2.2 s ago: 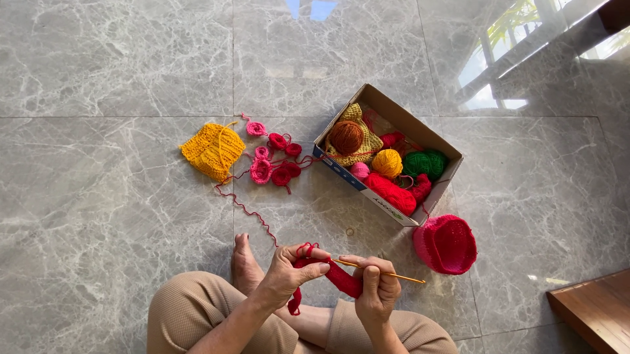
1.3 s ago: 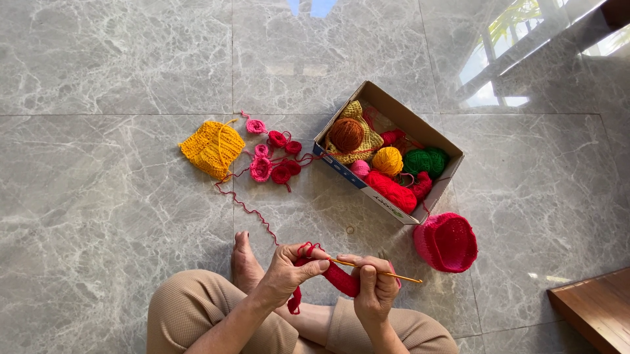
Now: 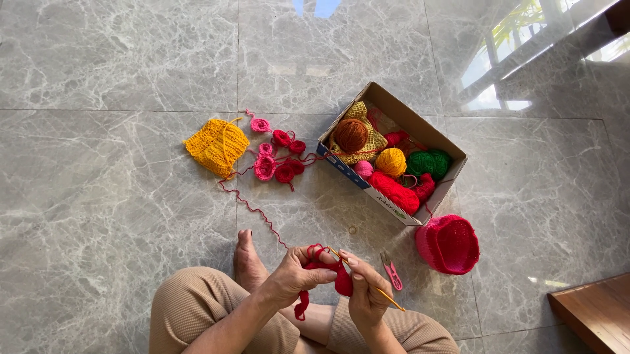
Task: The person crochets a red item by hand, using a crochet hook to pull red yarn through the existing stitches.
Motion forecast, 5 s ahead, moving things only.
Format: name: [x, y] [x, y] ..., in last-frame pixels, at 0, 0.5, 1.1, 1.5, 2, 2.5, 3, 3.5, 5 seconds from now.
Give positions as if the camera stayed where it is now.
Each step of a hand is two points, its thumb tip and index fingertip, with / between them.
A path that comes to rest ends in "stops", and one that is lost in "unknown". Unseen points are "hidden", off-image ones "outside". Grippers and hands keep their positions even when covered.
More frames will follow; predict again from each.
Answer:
gold crochet hook: [367, 280] [366, 276] [371, 281] [383, 275] [367, 278] [375, 263] [363, 272] [374, 270] [359, 291]
left hand: [331, 276]/[330, 264] [336, 275]/[335, 272] [329, 264]/[330, 261] [327, 267]/[326, 263] [329, 270]/[330, 266] [324, 267]/[306, 207] [299, 239]/[311, 243] [327, 267]/[330, 228] [322, 268]/[327, 238]
right hand: [354, 274]/[351, 265] [353, 270]/[347, 260] [359, 272]/[355, 267] [372, 270]/[363, 266] [353, 273]/[347, 268] [374, 262]/[360, 257] [350, 267]/[345, 261] [370, 268]/[361, 258] [343, 277]/[340, 271]

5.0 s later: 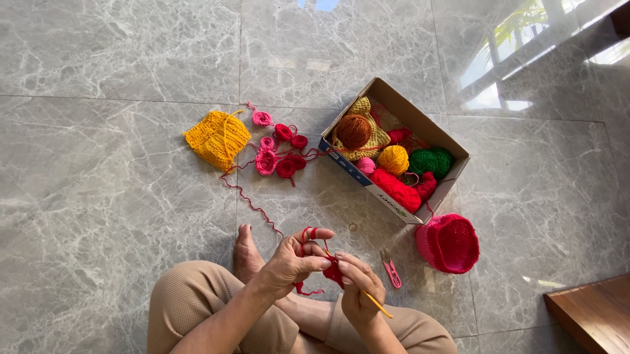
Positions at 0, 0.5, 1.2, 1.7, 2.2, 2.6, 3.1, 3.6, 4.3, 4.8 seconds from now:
gold crochet hook: [360, 287] [375, 275] [381, 280] [379, 275] [357, 285] [377, 286] [379, 269] [353, 277] [375, 262] [368, 283]
red crocheted strip with working yarn: [333, 271] [342, 277] [341, 279] [342, 279] [325, 266] [332, 280] [340, 288] [332, 260] [343, 275] [337, 273]
left hand: [324, 263]/[329, 233] [332, 266]/[326, 214] [328, 268]/[322, 208] [333, 273]/[328, 218] [338, 270]/[320, 214] [321, 273]/[335, 220] [326, 275]/[337, 230] [331, 266]/[331, 223] [323, 262]/[328, 234] [326, 264]/[331, 241]
right hand: [344, 272]/[342, 267] [361, 268]/[354, 263] [370, 274]/[363, 270] [364, 269]/[357, 264] [340, 267]/[338, 258] [364, 278]/[358, 273] [378, 271]/[365, 268] [347, 265]/[344, 255] [366, 260]/[359, 258] [356, 274]/[352, 268]

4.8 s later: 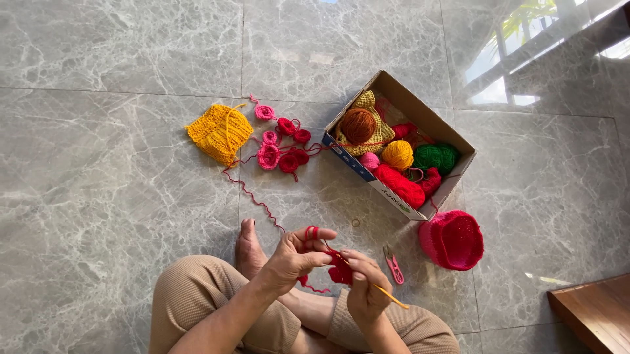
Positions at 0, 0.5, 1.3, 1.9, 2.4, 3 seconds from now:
gold crochet hook: [368, 279] [371, 268] [351, 269] [378, 274] [361, 258] [375, 263]
red crocheted strip with working yarn: [338, 269] [338, 275] [327, 263] [334, 272] stops
left hand: [326, 259]/[332, 236] [329, 262]/[320, 205] [328, 260]/[313, 208] [321, 263]/[329, 217] [335, 263]/[326, 212] [315, 255]/[328, 219]
right hand: [357, 270]/[352, 264] [365, 266]/[356, 262] [341, 262]/[335, 256] [369, 268]/[361, 266] [357, 258]/[347, 252] [367, 258]/[361, 256]

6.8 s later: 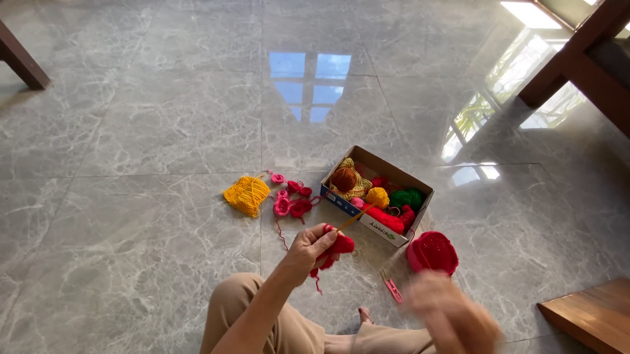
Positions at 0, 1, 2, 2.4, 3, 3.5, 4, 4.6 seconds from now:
gold crochet hook: [352, 219] [358, 259] [377, 251] [357, 270] [379, 254] [366, 259] [363, 260] [362, 265]
red crocheted strip with working yarn: [334, 245] [337, 251] [349, 264] [339, 256] [350, 269] [345, 264] stops
left hand: [334, 235]/[341, 241] [344, 257]/[340, 227] [334, 259]/[336, 238] [338, 258]/[339, 237] [335, 260]/[327, 252] [335, 255]/[331, 225] [340, 259]/[327, 231] [336, 257]/[326, 227]
right hand: [412, 278]/[398, 271] [347, 245]/[347, 235] [360, 251]/[355, 247] [343, 255]/[343, 248] [367, 254]/[360, 255] [354, 257]/[347, 251] [349, 259]/[346, 252] [347, 262]/[346, 254]

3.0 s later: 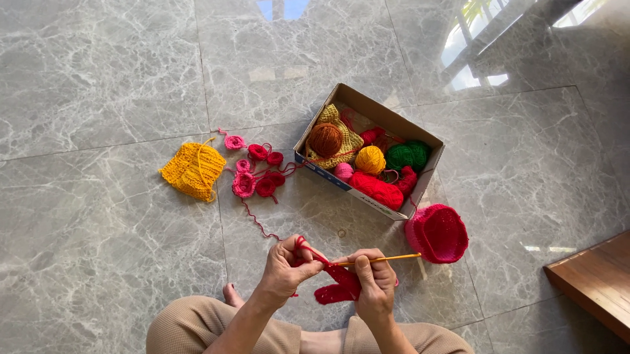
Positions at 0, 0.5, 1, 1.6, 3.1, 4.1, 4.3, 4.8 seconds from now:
gold crochet hook: [377, 260] [361, 265] [356, 267] [355, 278] [370, 272] [355, 282] [362, 282] [368, 281]
red crocheted strip with working yarn: [341, 281] [334, 275] [331, 280] [329, 277] [336, 289] [330, 278] [331, 281] [327, 295]
left hand: [320, 267]/[309, 259] [320, 267]/[311, 219] [326, 266]/[307, 224] [321, 271]/[306, 219] [320, 270]/[306, 218] [324, 277]/[306, 222] [321, 277]/[308, 222] [303, 277]/[314, 230]
right hand: [362, 260]/[352, 261] [344, 263]/[335, 256] [339, 266]/[334, 258] [336, 273]/[333, 265] [355, 271]/[350, 269] [335, 277]/[332, 270] [345, 279]/[341, 272] [356, 280]/[351, 277]

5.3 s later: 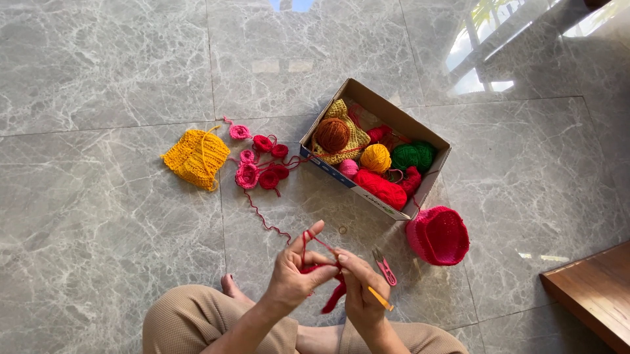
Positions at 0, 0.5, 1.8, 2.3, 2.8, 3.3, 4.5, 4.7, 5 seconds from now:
gold crochet hook: [363, 282] [374, 260] [376, 272] [360, 276] [347, 276] [378, 279] [368, 271] [381, 277] [360, 274]
red crocheted strip with working yarn: [336, 282] [344, 285] [337, 282] [328, 283] [320, 272] [337, 278] [347, 295] [359, 298] [342, 295]
left hand: [333, 273]/[323, 226] [324, 279]/[327, 233] [318, 265]/[321, 243] [329, 271]/[330, 245] [333, 271]/[324, 230] [321, 268]/[325, 238] [309, 242]/[312, 206] [310, 248]/[292, 256] [308, 269]/[315, 197]
right hand: [345, 268]/[341, 260] [376, 259]/[362, 257] [366, 270]/[358, 267] [345, 271]/[338, 264] [332, 269]/[330, 261] [362, 273]/[356, 268] [369, 271]/[359, 273] [385, 273]/[372, 275] [359, 274]/[349, 274]

